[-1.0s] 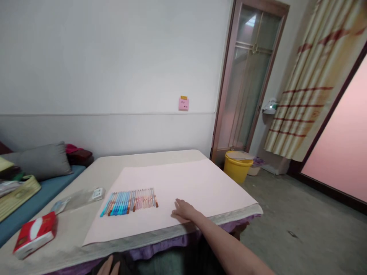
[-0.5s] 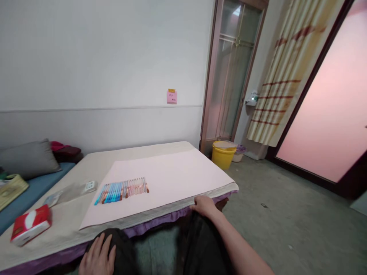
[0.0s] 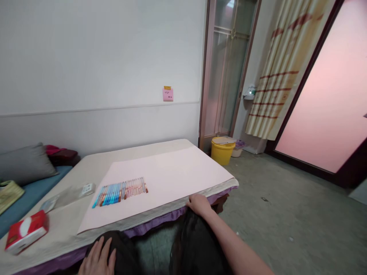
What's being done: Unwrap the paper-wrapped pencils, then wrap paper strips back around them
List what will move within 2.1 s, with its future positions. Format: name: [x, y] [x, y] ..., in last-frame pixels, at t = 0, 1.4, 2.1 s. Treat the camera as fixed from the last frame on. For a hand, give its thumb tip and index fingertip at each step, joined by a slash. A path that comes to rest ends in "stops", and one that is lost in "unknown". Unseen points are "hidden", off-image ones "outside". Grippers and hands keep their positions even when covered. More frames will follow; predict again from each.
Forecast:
left hand: [111, 252]/[111, 239] [115, 235]/[110, 232] [115, 239]/[111, 230]
right hand: [189, 202]/[191, 201] [182, 223]/[180, 215] [181, 222]/[179, 214]

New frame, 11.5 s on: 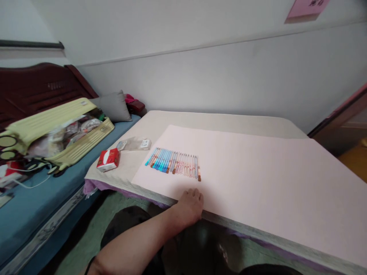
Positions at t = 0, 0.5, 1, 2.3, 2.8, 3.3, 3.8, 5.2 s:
pink patterned pencil with brown end: [198, 169] [198, 169] [198, 169] [198, 169] [198, 169] [200, 168] [203, 174] [199, 176]
left hand: [202, 218]/[202, 196] [202, 219]/[203, 196] [202, 217]/[203, 195] [188, 183]/[178, 166] [190, 184]/[185, 168] [202, 194]/[201, 175] [210, 208]/[209, 190] [196, 169]/[198, 170]

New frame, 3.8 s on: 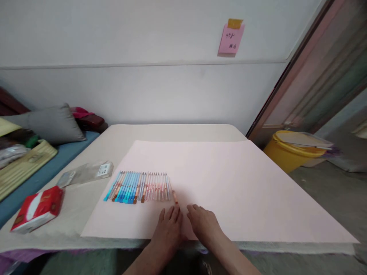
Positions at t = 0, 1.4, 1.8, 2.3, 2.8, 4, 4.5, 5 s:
pink patterned pencil with brown end: [174, 195] [168, 205] [168, 206] [172, 210] [176, 216] [174, 212] stops
left hand: [185, 234]/[183, 211] [163, 198]/[167, 197] [163, 198]/[165, 197] [168, 202]/[170, 203] [165, 200]/[169, 199] [169, 203]/[170, 200] [170, 204]/[172, 198] [171, 205]/[171, 201]
right hand: [192, 213]/[188, 213] [177, 222]/[176, 224] [182, 205]/[173, 219] [182, 206]/[173, 221] [179, 217]/[174, 226] stops

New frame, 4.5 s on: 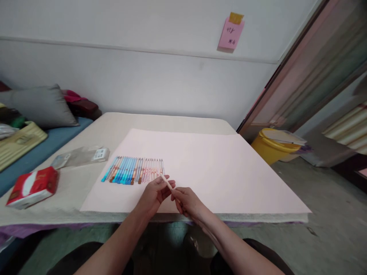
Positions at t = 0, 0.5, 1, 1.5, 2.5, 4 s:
pink patterned pencil with brown end: [170, 187] [170, 188] [170, 188] [170, 192] [180, 196] [181, 193]
thin white pencil insert: hidden hidden hidden hidden [169, 191] [171, 183]
left hand: [167, 181]/[168, 177] [168, 182]/[168, 179] [167, 182]/[168, 179] [163, 177]/[162, 182] [164, 179]/[163, 184] [167, 179]/[167, 185]
right hand: [172, 190]/[171, 199] [172, 191]/[172, 200] [172, 191]/[171, 200] [171, 193]/[171, 202] [177, 185]/[174, 195] [177, 191]/[178, 193]

